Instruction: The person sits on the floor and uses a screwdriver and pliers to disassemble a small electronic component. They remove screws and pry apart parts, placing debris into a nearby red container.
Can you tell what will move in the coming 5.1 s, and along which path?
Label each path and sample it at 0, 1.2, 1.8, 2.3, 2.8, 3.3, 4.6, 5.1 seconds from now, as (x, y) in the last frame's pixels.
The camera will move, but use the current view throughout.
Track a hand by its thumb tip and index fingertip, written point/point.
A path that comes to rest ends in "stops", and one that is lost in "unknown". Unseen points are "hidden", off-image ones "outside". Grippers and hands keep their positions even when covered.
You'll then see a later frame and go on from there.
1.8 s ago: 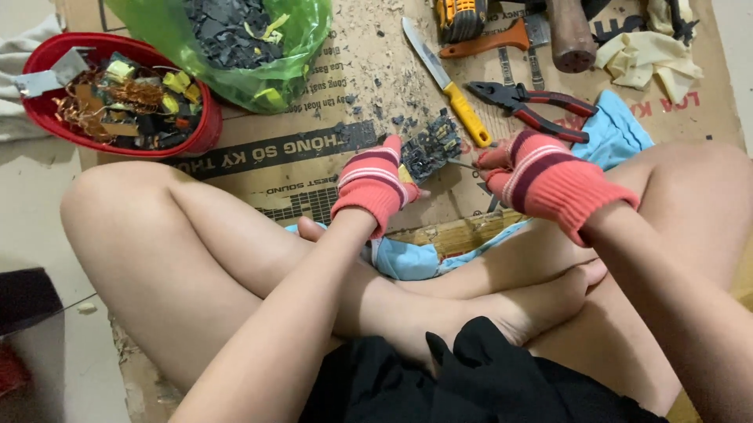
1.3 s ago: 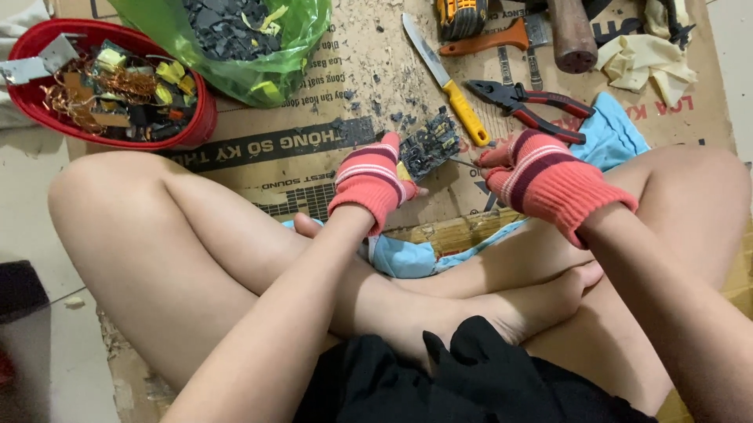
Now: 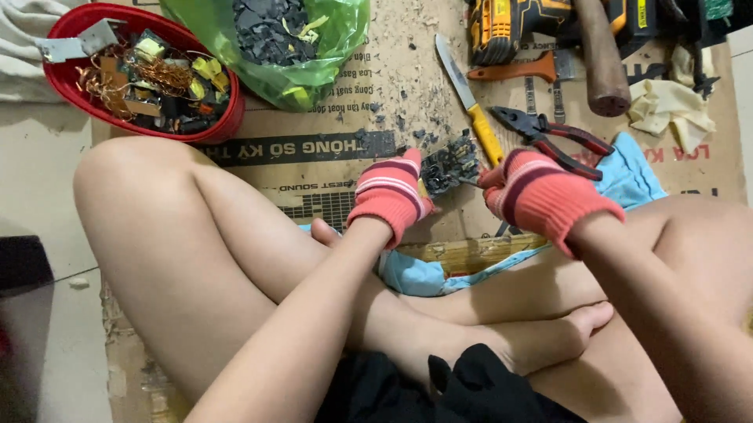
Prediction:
metal-shaft screwdriver: (478, 184) (494, 189) (491, 190) (492, 199) (492, 188) (502, 176) (481, 200) (530, 177)
left hand: (429, 216)/(406, 178) (441, 202)/(427, 159) (437, 205)/(426, 161) (438, 205)/(427, 165) (443, 203)/(424, 167) (436, 188)/(417, 166) (438, 175)/(421, 157) (449, 175)/(433, 161)
right hand: (492, 196)/(482, 188) (500, 202)/(495, 192) (505, 200)/(490, 196) (513, 214)/(499, 202) (512, 200)/(494, 187) (529, 174)/(509, 173) (485, 218)/(487, 198) (530, 197)/(531, 177)

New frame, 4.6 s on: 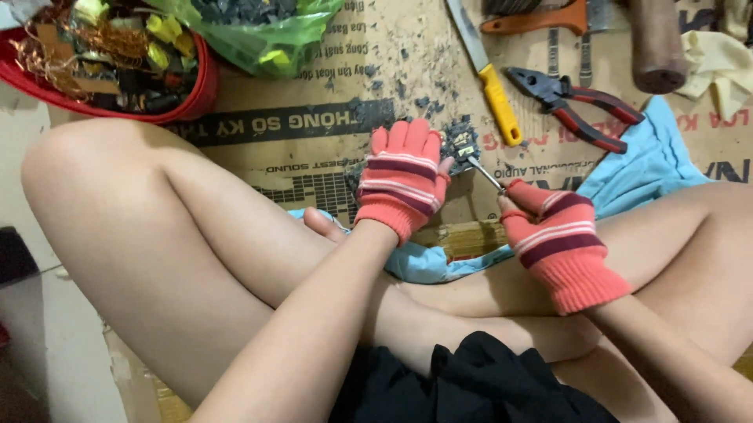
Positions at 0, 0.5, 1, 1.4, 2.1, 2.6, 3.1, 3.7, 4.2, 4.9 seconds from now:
small dark circuit board: (454, 145) (467, 149) (467, 151) (479, 154) (488, 151) (481, 141) (480, 135) (468, 138) (453, 131) (474, 113)
metal-shaft screwdriver: (499, 187) (555, 160) (502, 194) (500, 185) (519, 165) (512, 159) (507, 157) (481, 148) (437, 126) (490, 109)
left hand: (450, 160)/(431, 140) (463, 160)/(444, 144) (459, 160)/(466, 136) (471, 133)/(478, 130) (480, 159)/(472, 126) (471, 153)/(467, 126) (465, 144)/(472, 120) (456, 140)/(461, 126) (446, 128)/(447, 116) (458, 106)/(473, 92)
right hand: (504, 207)/(504, 184) (556, 184)/(556, 160) (503, 219)/(503, 189) (498, 212)/(500, 186) (525, 180)/(529, 178) (515, 167)/(512, 156) (518, 179)/(520, 154) (562, 157)/(562, 132) (534, 186)/(532, 169) (558, 198)/(556, 179)

